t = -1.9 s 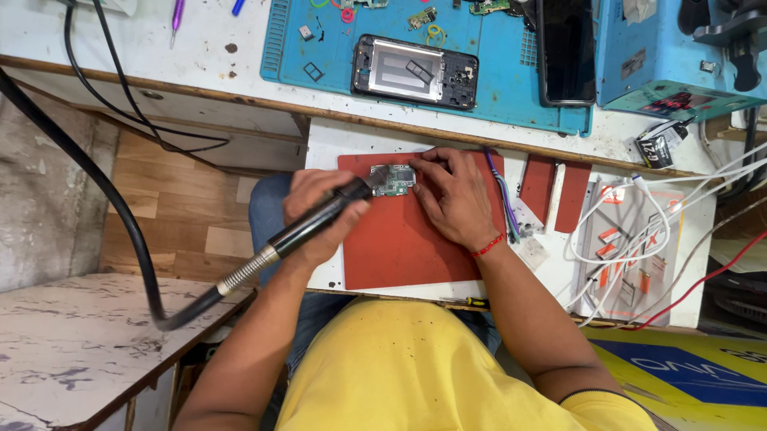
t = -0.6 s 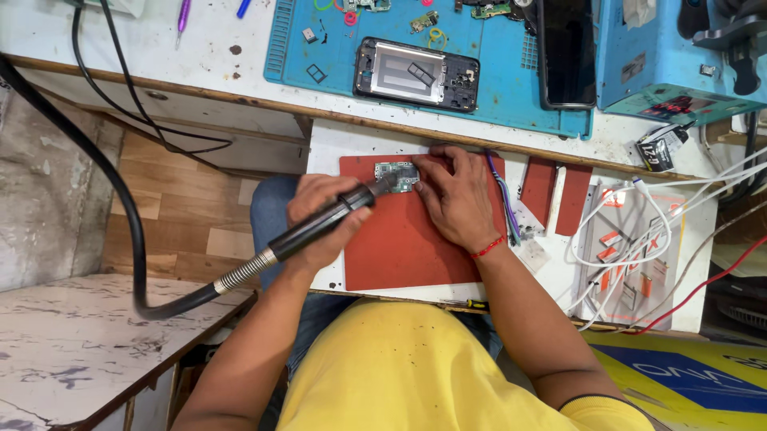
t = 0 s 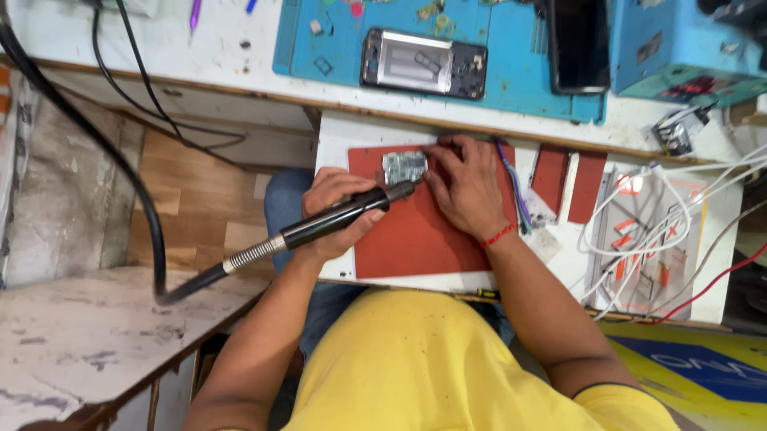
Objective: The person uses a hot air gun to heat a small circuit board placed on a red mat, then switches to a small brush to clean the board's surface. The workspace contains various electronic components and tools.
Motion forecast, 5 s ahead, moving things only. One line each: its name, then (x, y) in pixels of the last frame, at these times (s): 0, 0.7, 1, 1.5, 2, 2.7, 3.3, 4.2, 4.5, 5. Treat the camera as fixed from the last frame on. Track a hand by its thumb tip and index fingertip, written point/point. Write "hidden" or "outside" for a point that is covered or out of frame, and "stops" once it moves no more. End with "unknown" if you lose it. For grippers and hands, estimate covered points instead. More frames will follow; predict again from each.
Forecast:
right hand: (430, 172)/(429, 146) (428, 178)/(423, 151) (429, 174)/(426, 149) (429, 174)/(425, 150) (429, 175)/(426, 152) (430, 175)/(426, 152) (423, 186)/(418, 162) (427, 181)/(425, 155) (432, 179)/(430, 153) (426, 185)/(422, 163)

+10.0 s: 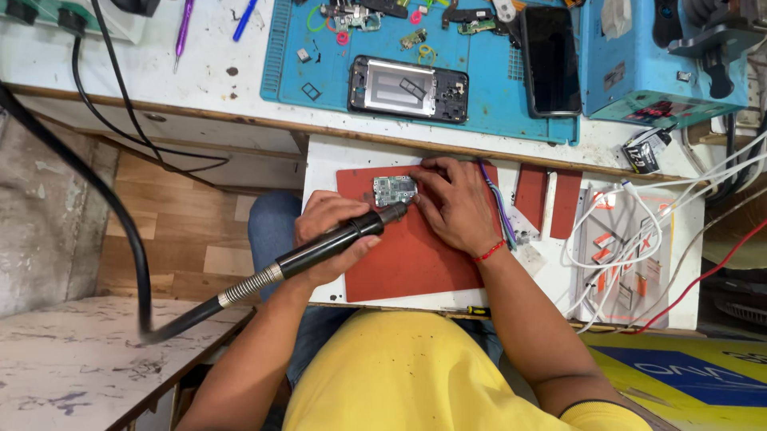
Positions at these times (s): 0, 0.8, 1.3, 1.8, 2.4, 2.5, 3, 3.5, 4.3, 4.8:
black hot air gun handpiece: (330, 244) (317, 240) (315, 238) (310, 237) (327, 250) (315, 235) (320, 241) (327, 244) (334, 243) (328, 242)

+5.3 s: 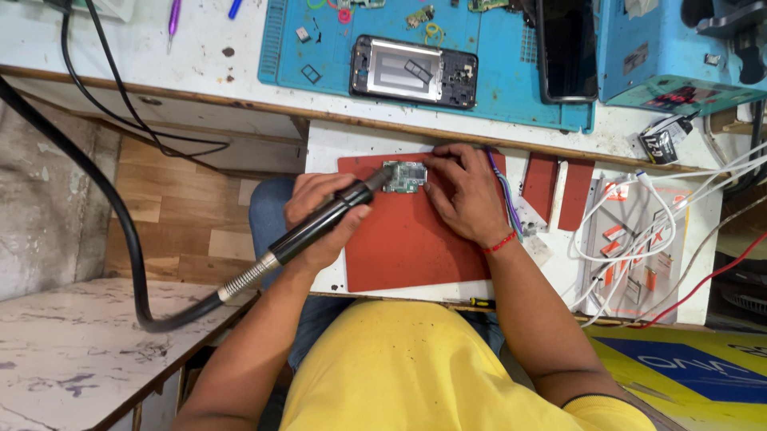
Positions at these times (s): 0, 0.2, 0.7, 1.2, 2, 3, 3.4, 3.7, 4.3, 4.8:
black hot air gun handpiece: (320, 223) (327, 225) (317, 224) (320, 229) (325, 229) (328, 230) (328, 231) (331, 234) (326, 223) (324, 229)
left hand: (374, 216)/(358, 187) (375, 214)/(360, 188) (371, 218)/(356, 194) (374, 219)/(360, 196) (375, 219)/(361, 192) (380, 228)/(369, 202) (380, 229)/(369, 202) (379, 223)/(364, 194) (382, 220)/(364, 189) (380, 225)/(365, 197)

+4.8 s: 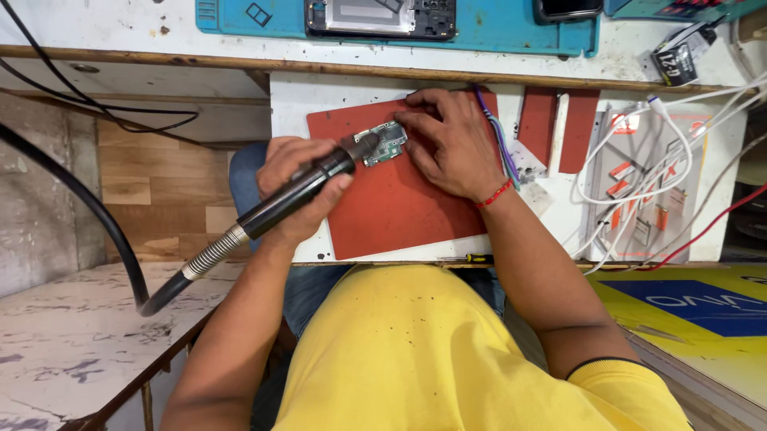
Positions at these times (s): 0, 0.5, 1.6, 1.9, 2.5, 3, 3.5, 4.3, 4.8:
black hot air gun handpiece: (295, 194) (297, 198) (279, 187) (285, 193) (292, 192) (288, 191) (278, 183) (284, 196) (294, 198)
small green circuit board: (381, 142) (381, 141) (386, 129) (381, 125) (381, 127) (377, 139) stops
left hand: (357, 184)/(338, 154) (350, 179)/(328, 150) (339, 174)/(319, 147) (343, 175)/(323, 147) (347, 177)/(327, 147) (347, 179)/(329, 149) (343, 175)/(328, 151) (345, 183)/(326, 153) (351, 184)/(332, 154)
right hand: (410, 143)/(399, 116) (407, 148)/(396, 108) (410, 143)/(398, 105) (408, 134)/(406, 99) (410, 138)/(400, 103) (407, 141)/(397, 113) stops

